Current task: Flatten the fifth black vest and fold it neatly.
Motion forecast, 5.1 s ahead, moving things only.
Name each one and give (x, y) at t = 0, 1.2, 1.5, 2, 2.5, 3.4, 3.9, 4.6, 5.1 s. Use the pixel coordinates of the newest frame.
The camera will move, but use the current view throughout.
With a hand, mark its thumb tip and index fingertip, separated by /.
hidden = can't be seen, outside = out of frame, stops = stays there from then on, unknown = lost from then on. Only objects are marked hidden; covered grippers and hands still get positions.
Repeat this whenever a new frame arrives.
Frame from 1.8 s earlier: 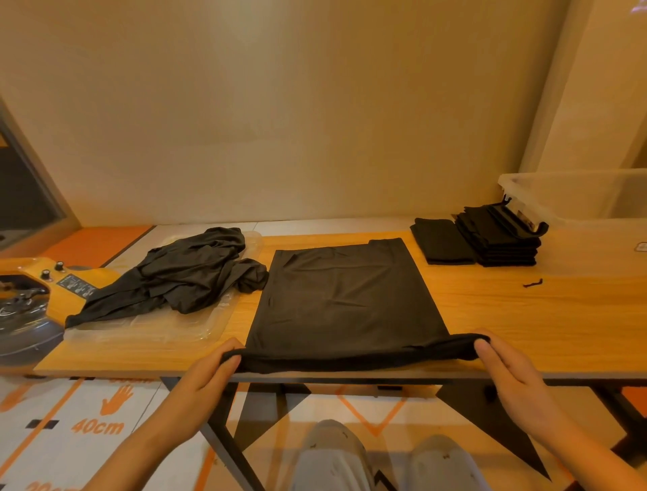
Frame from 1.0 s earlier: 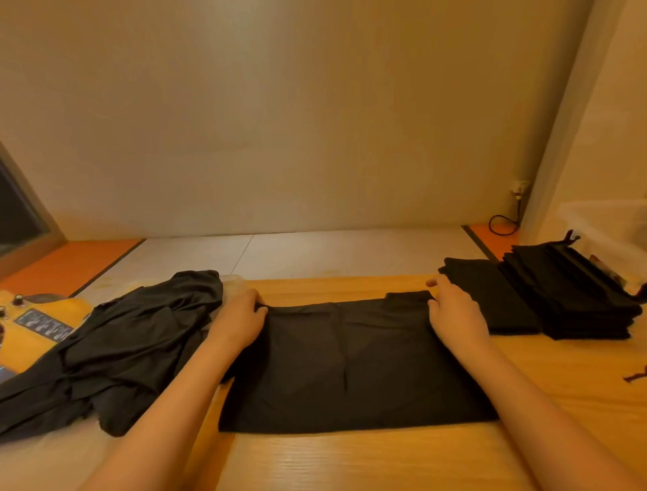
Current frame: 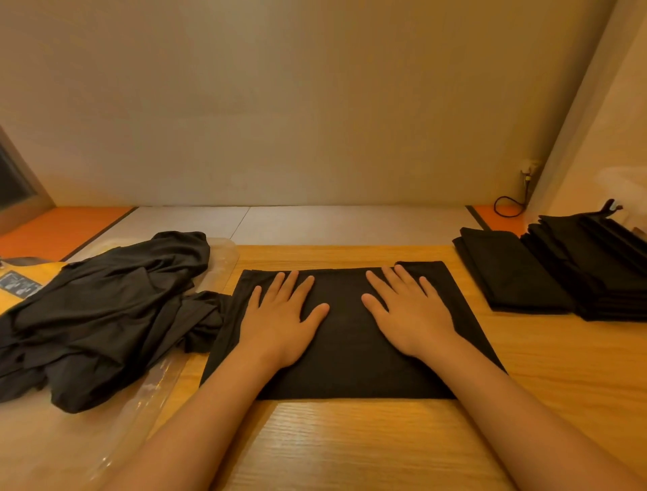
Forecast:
black vest: (346, 334) (350, 329) (351, 329) (356, 348) (352, 353) (380, 410) (399, 488) (382, 368) (376, 359)
left hand: (324, 300)/(312, 269) (334, 289)/(304, 271) (335, 301)/(314, 267) (350, 334)/(341, 277) (354, 337)/(346, 287) outside/(345, 474) outside (318, 296)/(317, 307) (319, 298)/(319, 297)
right hand: (364, 290)/(369, 265) (359, 286)/(349, 258) (364, 291)/(369, 271) (351, 318)/(348, 284) (355, 322)/(349, 289) outside outside (424, 294)/(421, 293) (427, 288)/(424, 279)

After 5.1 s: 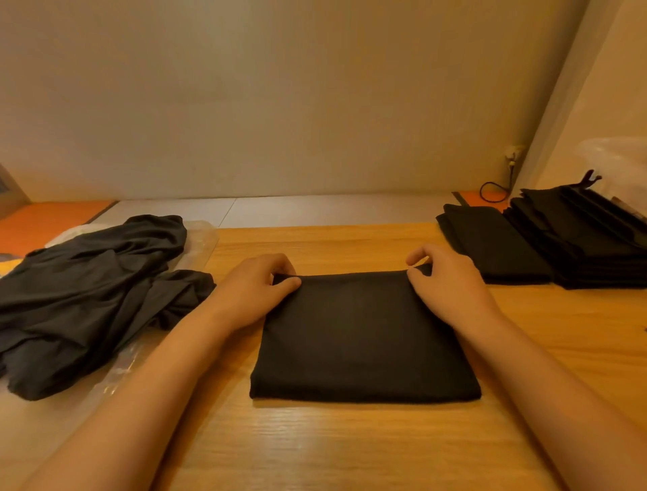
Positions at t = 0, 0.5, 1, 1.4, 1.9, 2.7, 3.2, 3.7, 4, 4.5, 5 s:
black vest: (359, 336) (359, 332) (359, 330) (350, 329) (353, 326) (362, 354) (376, 395) (388, 453) (374, 445) outside (344, 393)
left hand: (299, 276)/(299, 275) (301, 268)/(300, 268) (303, 265)/(299, 254) (335, 296)/(344, 259) (314, 287)/(304, 257) (339, 369)/(328, 315) (326, 442)/(315, 366) outside/(336, 407) outside/(323, 472) (199, 463)/(240, 459) (370, 296)/(365, 262)
right hand: (409, 263)/(406, 254) (413, 255)/(406, 248) (404, 258)/(407, 248) (343, 304)/(334, 270) (388, 281)/(393, 255) (355, 365)/(363, 312) (413, 436)/(420, 359) outside/(371, 422) outside/(380, 481) outside (484, 434)/(471, 376)

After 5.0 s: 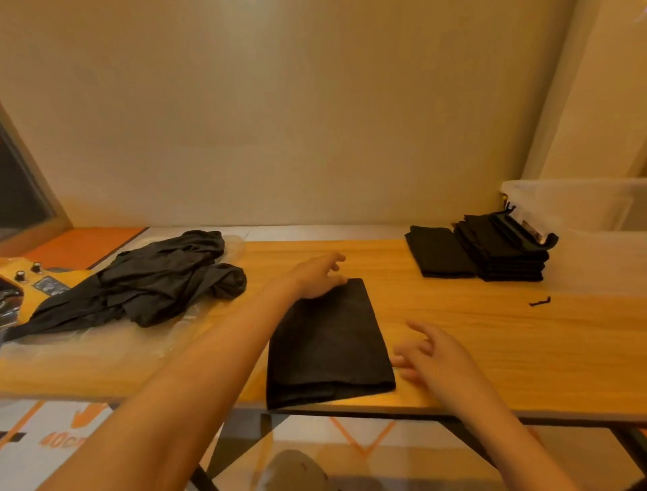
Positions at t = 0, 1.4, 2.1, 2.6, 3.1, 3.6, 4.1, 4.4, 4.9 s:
black vest: (329, 342) (320, 337) (320, 334) (316, 342) (321, 340) (319, 342) (327, 367) (322, 344) (330, 336)
left hand: (346, 277)/(346, 259) (283, 401)/(282, 340) (303, 307)/(308, 283) (307, 306)/(303, 270) (321, 377)/(307, 321) (276, 410)/(293, 372) (262, 417)/(281, 403) (271, 319)/(272, 332) (290, 305)/(282, 311)
right hand: (397, 339)/(397, 314) (289, 393)/(278, 359) (309, 368)/(311, 325) (325, 316)/(326, 289) (338, 310)/(344, 282) (343, 428)/(346, 359) (378, 406)/(362, 386) (361, 323)/(351, 317) (375, 305)/(380, 296)

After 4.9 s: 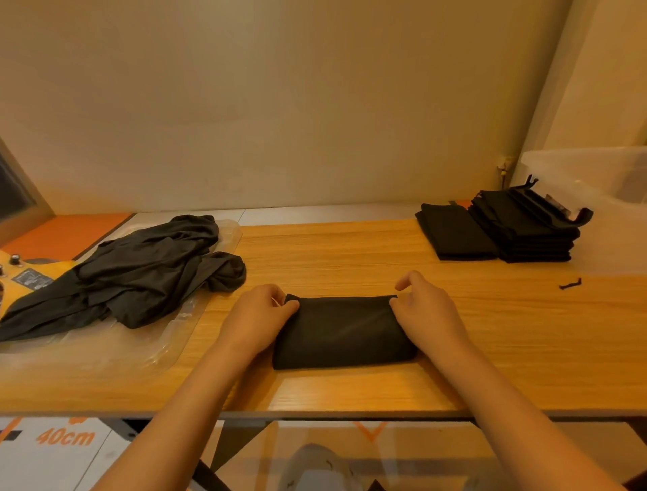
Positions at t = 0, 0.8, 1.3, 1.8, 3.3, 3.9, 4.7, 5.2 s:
black vest: (344, 330) (336, 331) (347, 334) (348, 333) (352, 341) (349, 342) (437, 222) (452, 219)
left hand: (298, 297)/(289, 304) (332, 314)/(336, 290) (333, 312)/(337, 288) (328, 319)/(330, 310) (322, 309)/(300, 309) (326, 335)/(318, 304) (418, 194)/(414, 198) (441, 197)/(431, 194)
right hand: (393, 294)/(397, 283) (336, 309)/(341, 282) (364, 307)/(362, 287) (373, 313)/(376, 304) (388, 313)/(403, 295) (375, 339)/(382, 327) (466, 223)/(477, 218) (473, 223)/(490, 211)

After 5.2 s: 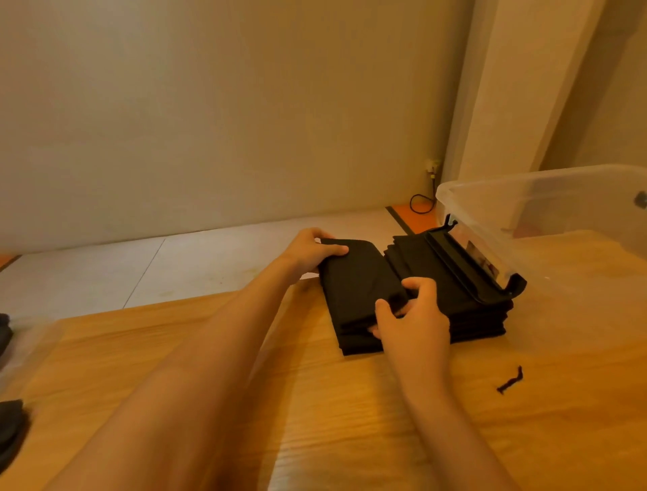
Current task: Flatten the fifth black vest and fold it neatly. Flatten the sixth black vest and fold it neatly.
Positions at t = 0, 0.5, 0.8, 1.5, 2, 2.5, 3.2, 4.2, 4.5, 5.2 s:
black vest: (360, 281) (356, 280) (360, 282) (355, 282) (362, 274) (368, 287) (369, 287) (372, 292) stops
left hand: (348, 246)/(338, 240) (343, 241)/(333, 246) (338, 243)/(331, 245) (338, 247)/(330, 243) (340, 239)/(328, 228) (352, 251)/(345, 236) (373, 260)/(383, 240) (344, 296)/(334, 278) (332, 299)/(333, 282) (80, 465)/(76, 391)
right hand: (381, 297)/(401, 277) (383, 311)/(399, 277) (384, 302)/(413, 288) (376, 280)/(399, 284) (377, 285)/(401, 278) (385, 305)/(408, 293) (352, 302)/(361, 290) (345, 320)/(353, 288) (342, 326)/(360, 293) (211, 386)/(229, 320)

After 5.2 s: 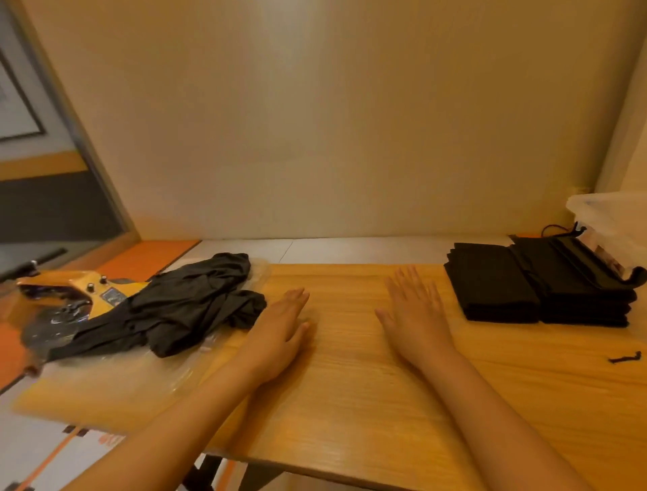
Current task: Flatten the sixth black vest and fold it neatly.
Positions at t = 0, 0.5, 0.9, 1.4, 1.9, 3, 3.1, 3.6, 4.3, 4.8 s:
black vest: (227, 309) (238, 311) (238, 305) (314, 273) (351, 301) (341, 320) (357, 335) (368, 353) (394, 337) (366, 336)
black vest: (177, 299) (146, 300) (145, 298) (143, 291) (185, 313) (178, 310) (165, 305) (159, 316) stops
left hand: (309, 319)/(307, 285) (188, 314)/(180, 286) (169, 289)/(168, 294) (127, 201)/(133, 206) (235, 328)/(241, 289) (169, 306)/(185, 300) (133, 281)/(146, 271) (287, 327)/(286, 277) (355, 340)/(353, 314) (375, 286)/(371, 281)
right hand: (376, 301)/(387, 266) (225, 316)/(234, 286) (240, 280)/(237, 287) (341, 146)/(331, 150) (397, 189)/(385, 198) (418, 273)/(417, 273) (444, 257)/(443, 255) (355, 291)/(350, 283) (475, 268)/(472, 265) (389, 293)/(393, 286)

